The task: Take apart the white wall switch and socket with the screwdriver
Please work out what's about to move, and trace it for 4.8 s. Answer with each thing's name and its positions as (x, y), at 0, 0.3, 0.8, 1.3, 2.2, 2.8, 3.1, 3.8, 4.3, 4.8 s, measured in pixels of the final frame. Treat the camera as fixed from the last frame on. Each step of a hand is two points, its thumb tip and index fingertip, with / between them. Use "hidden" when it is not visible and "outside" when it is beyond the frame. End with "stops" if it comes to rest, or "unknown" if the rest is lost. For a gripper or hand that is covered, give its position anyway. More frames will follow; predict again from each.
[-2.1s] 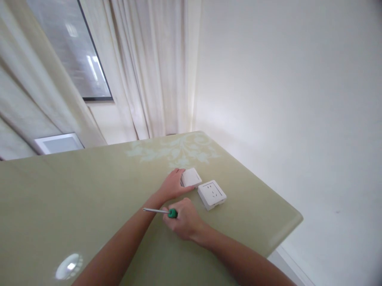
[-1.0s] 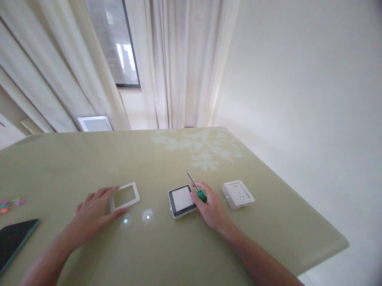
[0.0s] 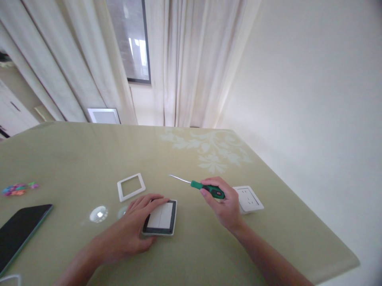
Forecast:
green-handled screwdriver: (196, 185) (184, 184) (176, 185) (178, 191) (201, 211) (201, 213) (206, 207) (183, 213) (193, 205) (199, 198)
white switch rocker: (167, 215) (160, 210) (160, 210) (160, 210) (160, 210) (163, 215) (150, 206) (126, 207) stops
white switch rocker: (155, 216) (152, 215) (152, 215) (152, 215) (152, 215) (152, 215) (152, 215) (152, 215) (145, 200) (107, 196)
left hand: (154, 232)/(171, 199) (167, 218)/(168, 198) (163, 217)/(166, 194) (165, 215)/(164, 195) (172, 222)/(171, 201) (173, 226)/(171, 204) (161, 213)/(157, 192) (161, 231)/(167, 199) (160, 228)/(161, 207) (161, 210)/(164, 199)
right hand: (202, 188)/(201, 183) (187, 170)/(192, 172) (177, 175)/(180, 177) (176, 184)/(186, 189) (221, 209)/(214, 207) (217, 203)/(212, 208) (223, 196)/(218, 201) (193, 212)/(193, 209) (207, 191)/(203, 199) (213, 184)/(209, 193)

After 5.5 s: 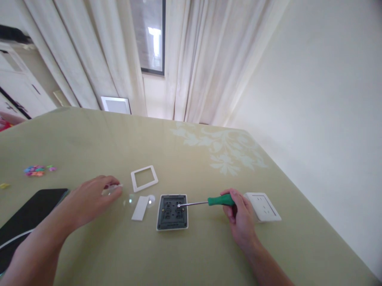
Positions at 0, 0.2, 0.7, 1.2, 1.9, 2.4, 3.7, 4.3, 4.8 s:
green-handled screwdriver: (212, 201) (214, 201) (214, 200) (219, 203) (218, 208) (197, 198) (199, 183) (197, 195) (196, 199)
white switch rocker: (112, 190) (123, 190) (129, 210) (135, 205) stops
left hand: (119, 186)/(118, 187) (120, 191)/(114, 199) (132, 207)/(126, 203) (178, 225)/(181, 196) (178, 223)/(181, 196) (177, 224)/(181, 197) (175, 225)/(180, 197) stops
right hand: (231, 188)/(222, 196) (232, 188)/(223, 195) (233, 188)/(223, 195) (240, 188)/(228, 196) (238, 193)/(230, 202) (194, 189)/(195, 181) (188, 179)/(199, 180) (188, 195)/(191, 189) (192, 188)/(188, 188)

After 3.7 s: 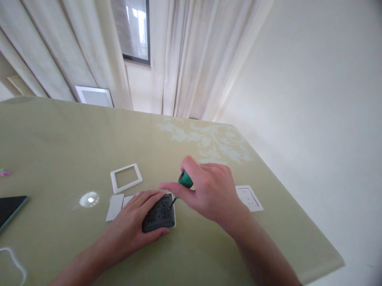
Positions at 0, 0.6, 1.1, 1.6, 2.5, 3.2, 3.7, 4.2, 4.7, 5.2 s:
green-handled screwdriver: (183, 182) (181, 195) (179, 199) (183, 192) (180, 192) (178, 192) (176, 189) (174, 186) (172, 189) (175, 188)
left hand: (162, 223)/(167, 195) (162, 225)/(167, 197) (161, 225)/(167, 196) (162, 225)/(167, 196) (159, 225)/(167, 196) (179, 205)/(176, 201) (172, 201)/(173, 207) (174, 203)/(171, 205) (171, 204)/(169, 202) (169, 202)/(170, 202)
right hand: (172, 178)/(184, 179) (171, 195)/(175, 188) (176, 188)/(172, 187) (175, 181)/(187, 180) (173, 197)/(163, 181) (158, 187)/(165, 176) (162, 186)/(163, 175) (168, 188)/(155, 175) (156, 193)/(161, 182) (158, 189)/(164, 182)

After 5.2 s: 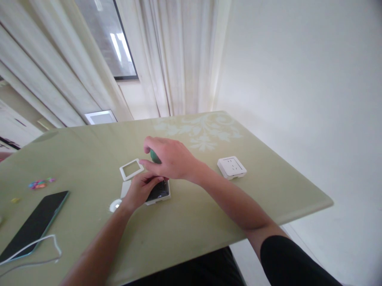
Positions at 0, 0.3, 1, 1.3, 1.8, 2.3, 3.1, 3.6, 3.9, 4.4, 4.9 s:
green-handled screwdriver: (156, 159) (159, 160) (154, 160) (155, 161) (155, 161) (152, 161) (172, 142) (168, 147) (156, 157) stops
left hand: (162, 177)/(165, 179) (165, 179)/(166, 179) (164, 180)/(166, 180) (166, 182)/(164, 179) (166, 180)/(165, 179) (164, 175)/(162, 176) (162, 183)/(161, 187) (160, 177)/(159, 182) (159, 179)/(162, 179) (162, 180)/(166, 183) (165, 182)/(164, 180)
right hand: (142, 160)/(146, 155) (145, 163)/(147, 156) (141, 164)/(144, 157) (141, 164)/(144, 157) (140, 163)/(144, 156) (138, 166)/(142, 155) (159, 136)/(163, 127) (153, 144)/(157, 137) (142, 159)/(144, 151) (143, 161)/(146, 154) (141, 162)/(145, 155)

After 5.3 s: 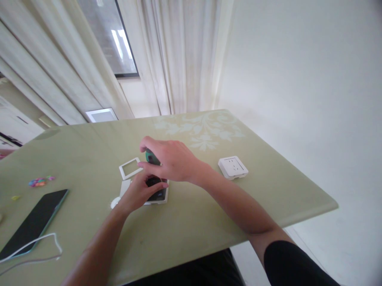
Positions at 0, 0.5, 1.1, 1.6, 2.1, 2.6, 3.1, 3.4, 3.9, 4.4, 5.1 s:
green-handled screwdriver: (153, 160) (154, 160) (153, 157) (147, 161) (146, 165) (144, 167) (159, 161) (152, 163) (149, 166) (147, 163) (150, 167)
dark grey switch mechanism plate: (156, 190) (156, 190) (155, 188) (160, 188) (164, 190) (168, 192) stops
white switch back box: (156, 201) (156, 201) (156, 200) (162, 199) (165, 200) (168, 202) stops
left hand: (167, 182)/(164, 181) (163, 179)/(164, 178) (150, 200)/(157, 176) (160, 199)/(163, 180) (163, 201)/(162, 183) (166, 201)/(166, 182) (166, 202)/(168, 180) (167, 202)/(169, 181) (167, 201)/(168, 180) (161, 192)/(164, 182) (165, 181)/(161, 181)
right hand: (139, 164)/(142, 155) (138, 164)/(141, 153) (137, 154)/(139, 146) (133, 163)/(135, 156) (132, 166)/(142, 161) (136, 171)/(139, 169) (144, 159)/(155, 158) (141, 162)/(149, 159) (145, 166)/(140, 164) (150, 164)/(125, 162) (137, 172)/(121, 153)

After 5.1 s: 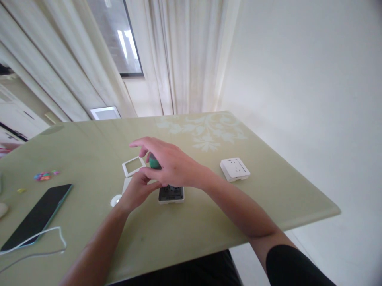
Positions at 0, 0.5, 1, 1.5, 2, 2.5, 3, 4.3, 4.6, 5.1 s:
green-handled screwdriver: (155, 164) (152, 162) (151, 162) (152, 160) (181, 143) (210, 169) (203, 188) (172, 185) stops
dark grey switch mechanism plate: (171, 191) (171, 191) (171, 191) (171, 191) (171, 191) (168, 189) (164, 179) (143, 179) (146, 180) (147, 180)
left hand: (168, 180)/(164, 180) (167, 179)/(163, 178) (167, 179)/(161, 176) (167, 180)/(165, 174) (175, 195)/(173, 178) (174, 187)/(173, 171) (163, 168)/(164, 165) (150, 170)/(157, 162) unknown
right hand: (143, 169)/(128, 150) (143, 168)/(130, 148) (141, 169)/(130, 149) (142, 167)/(131, 147) (176, 124)/(183, 97) (194, 144)/(196, 146) (178, 167)/(180, 169) (165, 185)/(161, 166) stops

